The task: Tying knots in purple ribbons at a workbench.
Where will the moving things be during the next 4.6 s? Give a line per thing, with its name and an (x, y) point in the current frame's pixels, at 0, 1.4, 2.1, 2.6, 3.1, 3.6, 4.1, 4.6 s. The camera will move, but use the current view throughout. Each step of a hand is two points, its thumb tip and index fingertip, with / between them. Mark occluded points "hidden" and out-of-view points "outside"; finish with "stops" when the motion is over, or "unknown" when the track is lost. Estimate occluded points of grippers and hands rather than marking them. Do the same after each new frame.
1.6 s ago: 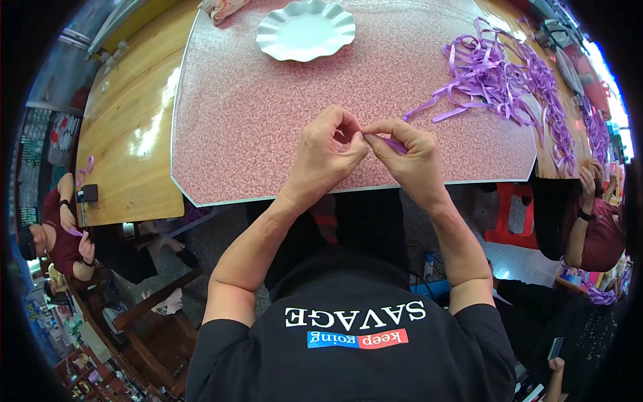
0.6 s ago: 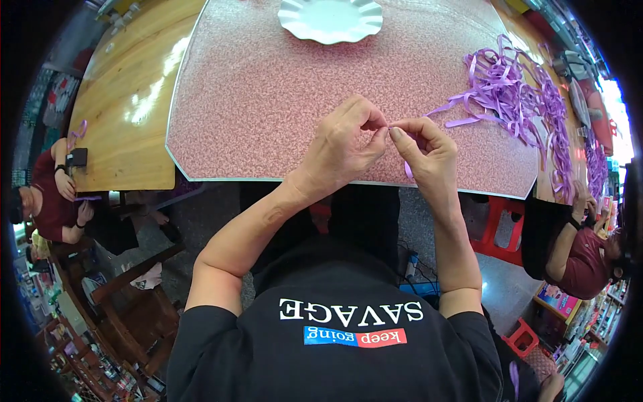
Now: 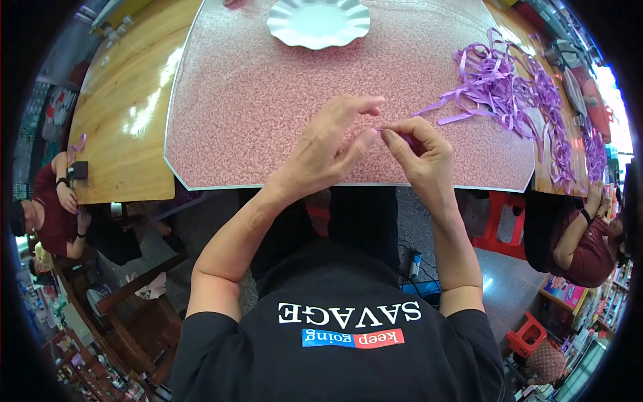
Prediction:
purple satin ribbon: (382, 131) (427, 132) (359, 112) (352, 126) (357, 138) (353, 126) (359, 121) (367, 135)
left hand: (369, 128)/(374, 120) (368, 147)/(376, 141) (261, 123)/(262, 121) (341, 123)/(336, 128) (341, 128)/(334, 139) (347, 102)/(345, 133) (357, 117)/(353, 125) (346, 144)/(343, 139)
right hand: (387, 134)/(386, 129) (519, 138)/(513, 125) (541, 142)/(552, 142) (362, 131)/(365, 116) (349, 146)/(346, 124) (366, 132)/(358, 124) (366, 129)/(361, 120) (384, 130)/(379, 122)

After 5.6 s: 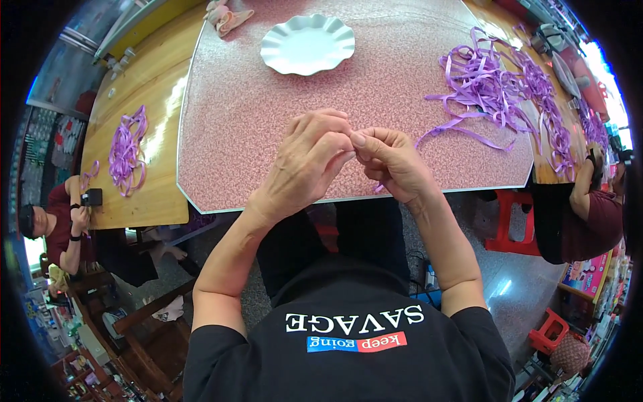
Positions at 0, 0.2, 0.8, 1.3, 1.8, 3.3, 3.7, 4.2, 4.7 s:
purple satin ribbon: (356, 147) (350, 132) (348, 130) (345, 134) (352, 129) (367, 131) (356, 140) stops
left hand: (350, 152)/(348, 145) (343, 143)/(338, 138) (346, 139)/(348, 132) (340, 139)/(335, 134) (343, 137)/(342, 129) (350, 141)/(344, 138) (352, 145)/(347, 139) (352, 132)/(348, 149) (338, 147)/(343, 147)
right hand: (356, 133)/(354, 147) (357, 132)/(352, 137) (358, 139)/(356, 131) (359, 142)/(354, 136) (360, 130)/(355, 133) (385, 130)/(378, 131) (361, 147)/(356, 142) (360, 146)/(360, 137) (367, 130)/(363, 127)

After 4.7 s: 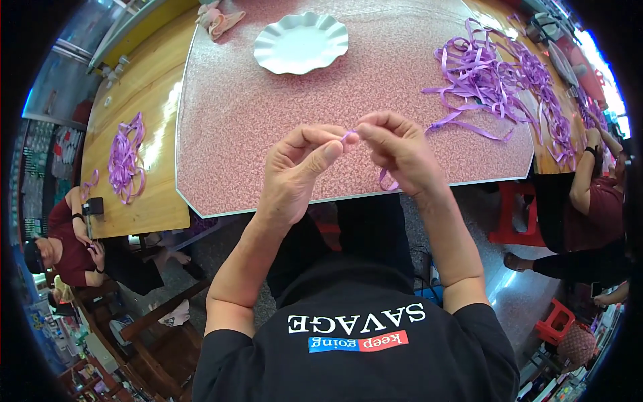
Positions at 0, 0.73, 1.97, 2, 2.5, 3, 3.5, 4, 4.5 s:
left hand: (333, 146)/(339, 145) (344, 149)/(338, 141) (339, 139)/(341, 133) (339, 139)/(340, 133) (345, 143)/(339, 136) (348, 138)/(343, 130) (345, 132)/(340, 130) (340, 130)/(344, 135) (343, 136)/(345, 131)
right hand: (363, 127)/(358, 124) (352, 134)/(348, 141) (352, 139)/(353, 133) (351, 139)/(353, 134) (357, 137)/(356, 139) (363, 134)/(357, 131) (366, 124)/(359, 126) (352, 147)/(350, 143) (356, 141)/(355, 137)

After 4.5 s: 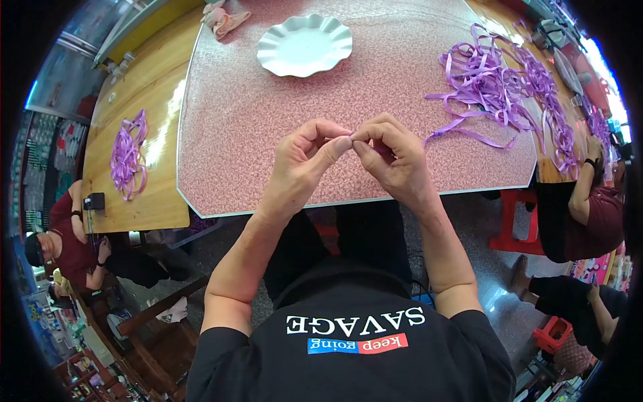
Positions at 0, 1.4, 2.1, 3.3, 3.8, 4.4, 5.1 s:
left hand: (346, 141)/(348, 136) (345, 135)/(341, 131) (344, 129)/(348, 125) (343, 143)/(337, 142) (348, 128)/(341, 154) (347, 156)/(344, 156) (351, 153)/(351, 147)
right hand: (358, 146)/(358, 142) (359, 132)/(354, 138) (369, 127)/(363, 136) (356, 146)/(352, 145) (358, 146)/(362, 141) (379, 124)/(372, 125) (363, 135)/(359, 146)

